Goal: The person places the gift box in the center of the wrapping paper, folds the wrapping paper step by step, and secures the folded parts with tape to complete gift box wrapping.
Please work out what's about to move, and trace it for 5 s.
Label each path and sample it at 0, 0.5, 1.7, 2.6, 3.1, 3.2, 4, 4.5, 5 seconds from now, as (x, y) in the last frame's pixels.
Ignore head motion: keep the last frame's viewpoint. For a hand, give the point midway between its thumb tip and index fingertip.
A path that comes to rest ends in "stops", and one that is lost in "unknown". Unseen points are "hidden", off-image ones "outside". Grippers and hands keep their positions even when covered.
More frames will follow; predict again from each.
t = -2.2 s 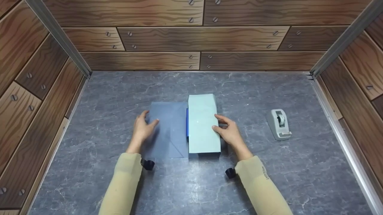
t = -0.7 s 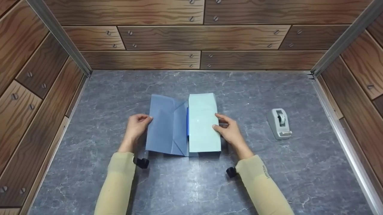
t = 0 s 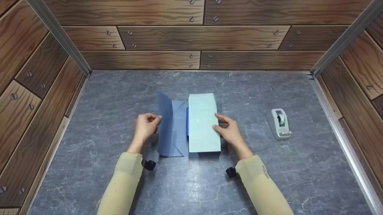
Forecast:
mint green and blue wrapping paper: (193, 125) (194, 125) (199, 122) (199, 123) (201, 121) stops
left hand: (167, 121) (175, 118) (202, 118) (192, 119) (195, 119) (197, 120) (198, 123) (202, 123) (206, 126)

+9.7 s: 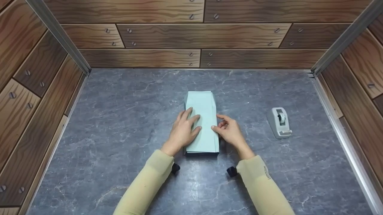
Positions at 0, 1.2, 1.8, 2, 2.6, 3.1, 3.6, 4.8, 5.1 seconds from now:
right hand: (219, 123) (219, 123) (245, 122) (257, 121) (288, 124) (291, 128) (290, 130) (291, 128) (288, 129)

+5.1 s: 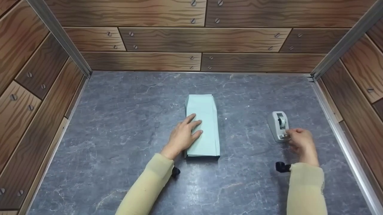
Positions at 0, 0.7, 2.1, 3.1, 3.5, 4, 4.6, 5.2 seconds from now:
piece of clear tape: hidden (285, 137) (282, 140) (281, 139) (283, 140) (276, 140) (247, 132) (218, 125)
right hand: (289, 133) (292, 137) (287, 143) (286, 144) (288, 145) (279, 143) (251, 136) (225, 129)

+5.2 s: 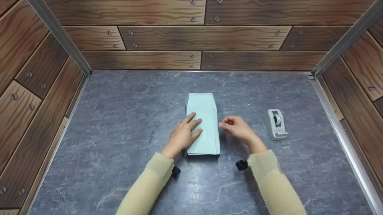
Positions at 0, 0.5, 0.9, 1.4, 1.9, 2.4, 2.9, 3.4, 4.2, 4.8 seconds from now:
piece of clear tape: (218, 124) (213, 120) stops

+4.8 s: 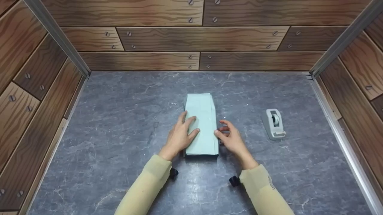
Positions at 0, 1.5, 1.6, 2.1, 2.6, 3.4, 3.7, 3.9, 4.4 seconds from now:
mint green and blue wrapping paper: (200, 125) (203, 114) stops
left hand: (203, 125) (198, 120) (199, 121) (199, 124) (198, 125) (197, 133) (196, 134) (195, 134) (190, 144)
right hand: (222, 128) (221, 120) (221, 120) (219, 124) stops

